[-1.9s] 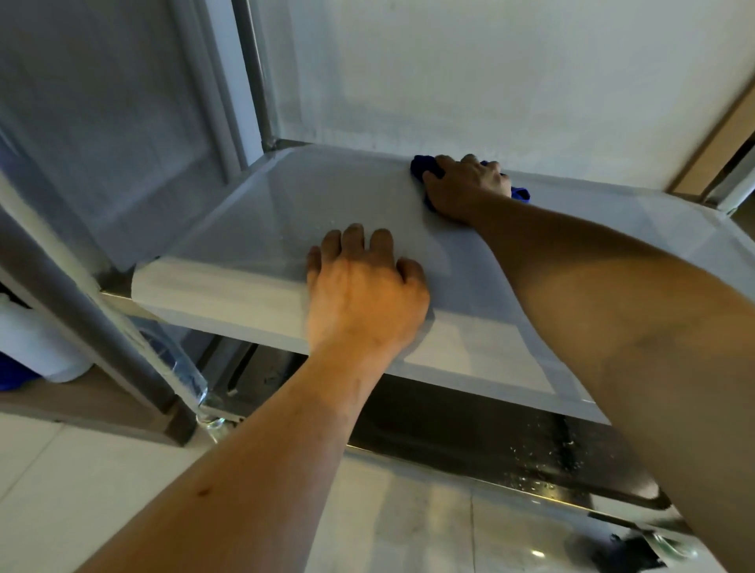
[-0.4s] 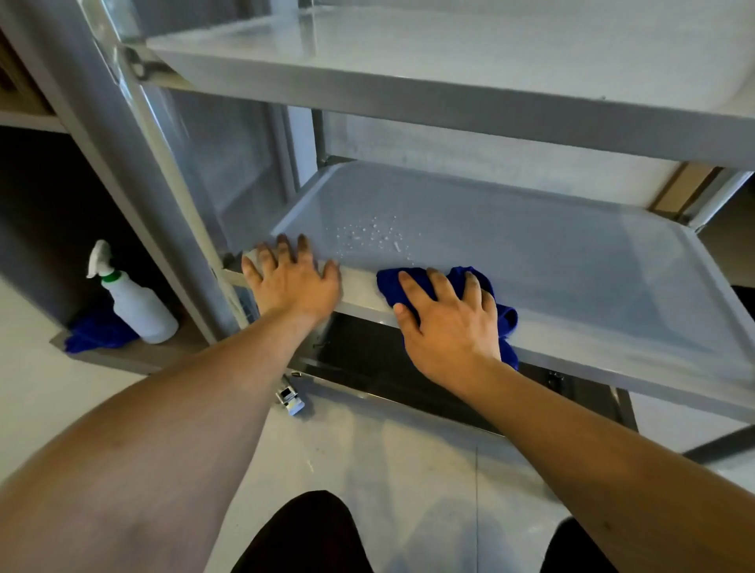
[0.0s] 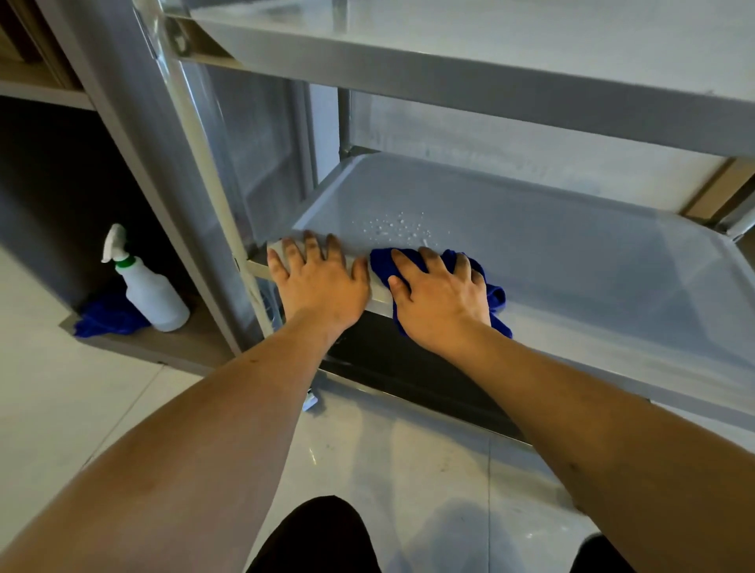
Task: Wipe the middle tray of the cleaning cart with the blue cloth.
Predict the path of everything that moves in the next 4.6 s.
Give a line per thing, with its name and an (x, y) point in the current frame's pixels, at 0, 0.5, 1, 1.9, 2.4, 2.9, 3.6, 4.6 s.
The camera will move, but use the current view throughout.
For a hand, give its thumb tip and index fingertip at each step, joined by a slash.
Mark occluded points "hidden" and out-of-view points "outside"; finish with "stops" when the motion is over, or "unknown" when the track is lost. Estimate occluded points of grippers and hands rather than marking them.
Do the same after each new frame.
blue cleaning cloth: (439, 286) (435, 275) (424, 233) (396, 175) (391, 243) (375, 267) (375, 178) (526, 207)
left hand: (362, 254)/(332, 234) (351, 243)/(339, 218) (350, 237)/(335, 231) (350, 237)/(336, 229) (323, 217)/(310, 213) (301, 198)/(293, 198) (314, 216)/(296, 201) (444, 221)/(423, 231)
right hand: (395, 275)/(398, 245) (394, 260)/(399, 234) (393, 221)/(398, 203) (373, 176)/(376, 165) (356, 241)/(356, 215) (326, 266)/(324, 236) (350, 173)/(353, 161) (504, 198)/(510, 187)

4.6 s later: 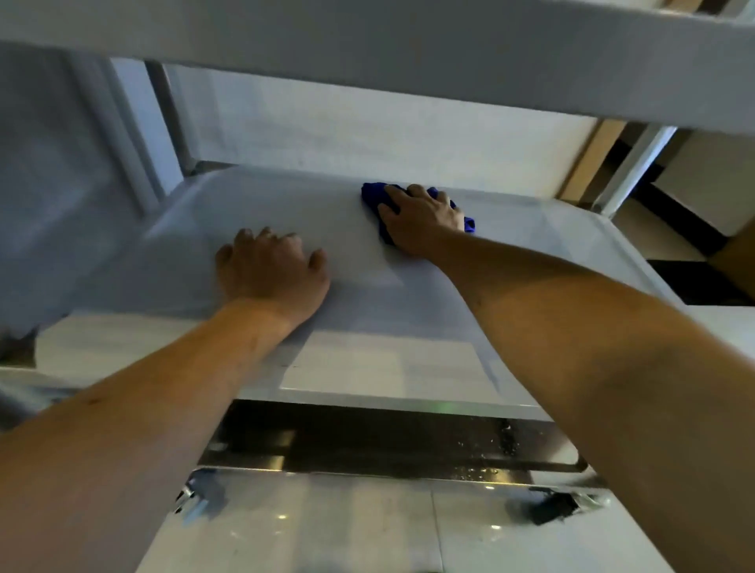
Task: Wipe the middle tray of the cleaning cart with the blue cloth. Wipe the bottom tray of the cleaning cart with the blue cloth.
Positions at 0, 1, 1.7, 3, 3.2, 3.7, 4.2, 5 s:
blue cleaning cloth: (410, 210) (513, 255) (161, 287) (683, 377) (634, 392) (304, 376) (92, 484) (251, 455)
left hand: (313, 245)/(292, 259) (378, 264)/(344, 264) outside/(13, 334) (517, 303)/(489, 293) (476, 292)/(452, 281) (164, 295)/(156, 274) outside (135, 458)/(126, 443)
right hand: (384, 203)/(389, 190) (473, 245)/(484, 233) (88, 309)/(96, 271) (645, 368)/(653, 347) (600, 371)/(614, 357) (253, 398)/(283, 361) (91, 560)/(56, 480) (237, 482)/(235, 435)

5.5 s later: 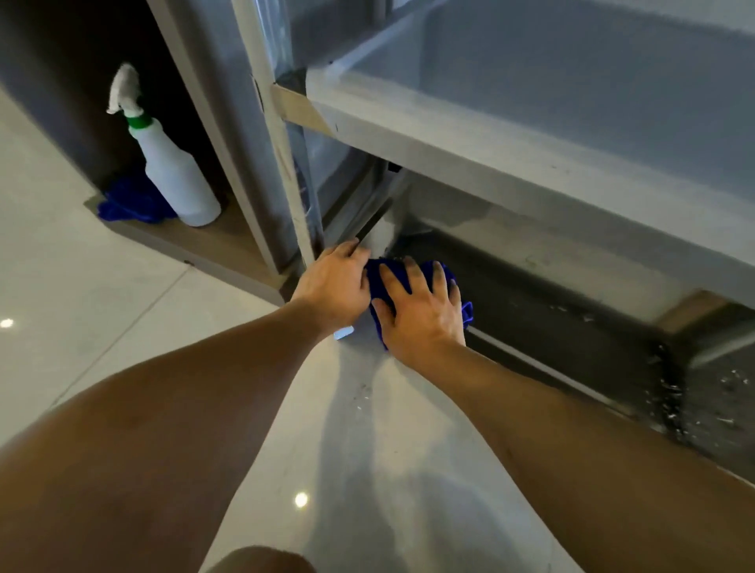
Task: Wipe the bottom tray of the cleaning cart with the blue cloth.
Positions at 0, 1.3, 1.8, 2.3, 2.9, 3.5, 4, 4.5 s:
blue cleaning cloth: (415, 293) (452, 187) (449, 280) (498, 282) (530, 200) (520, 258) (558, 352) (568, 243)
left hand: (363, 271)/(366, 249) (399, 248)/(380, 235) (397, 248)/(381, 233) (457, 241)/(441, 216) (494, 277)/(480, 256) (485, 272)/(471, 267) (554, 269)/(529, 253) (543, 284)/(524, 269)
right hand: (380, 296)/(385, 263) (440, 179)/(448, 167) (428, 282)/(433, 258) (469, 274)/(473, 249) (520, 189)/(532, 182) (501, 258)/(505, 235) (543, 352)/(536, 314) (556, 238)/(565, 219)

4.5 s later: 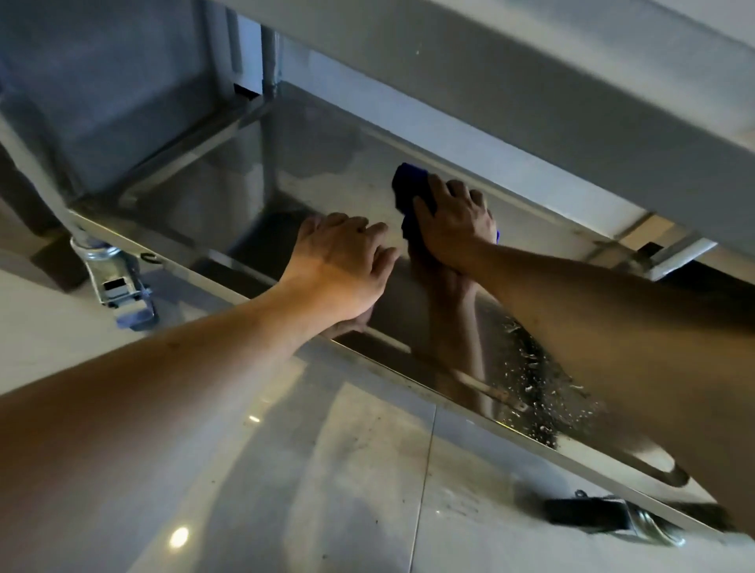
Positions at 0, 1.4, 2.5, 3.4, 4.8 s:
blue cleaning cloth: (434, 207) (460, 371) (533, 234) (562, 349) (595, 256)
left hand: (397, 243)/(382, 230) (456, 283)/(425, 247) (510, 305)/(468, 286) (517, 300)/(485, 298) (541, 313)/(517, 299)
right hand: (420, 198)/(431, 180) (427, 354)/(440, 312) (523, 223)/(535, 214) (538, 341)/(541, 305) (580, 252)/(605, 251)

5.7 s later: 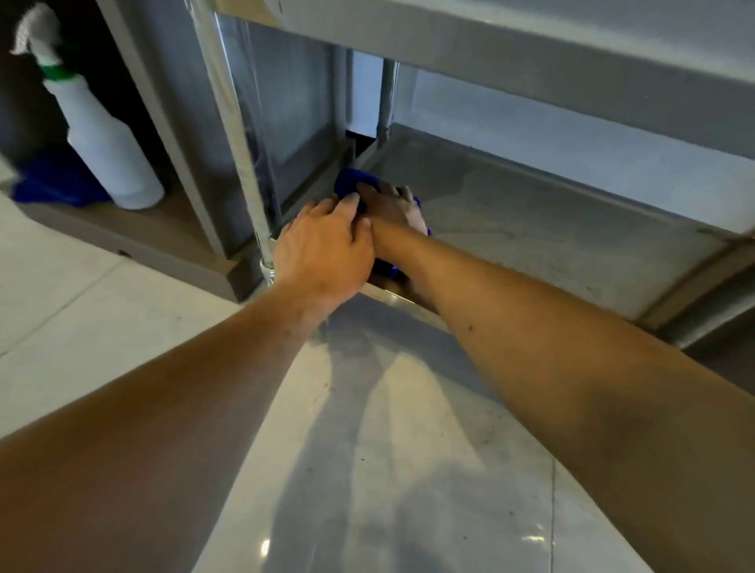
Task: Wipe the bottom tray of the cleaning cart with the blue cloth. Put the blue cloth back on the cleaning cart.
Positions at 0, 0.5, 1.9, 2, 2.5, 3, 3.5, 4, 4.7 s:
blue cleaning cloth: (377, 203) (514, 238) (375, 251) (344, 250) (272, 222) hidden hidden hidden hidden
left hand: (362, 212)/(355, 190) (454, 217)/(438, 197) (279, 244)/(267, 224) (247, 244)/(237, 225) outside unknown
right hand: (351, 217)/(356, 198) (503, 231)/(512, 215) (334, 267)/(355, 233) (320, 283)/(319, 231) (266, 247)/(250, 167) unknown

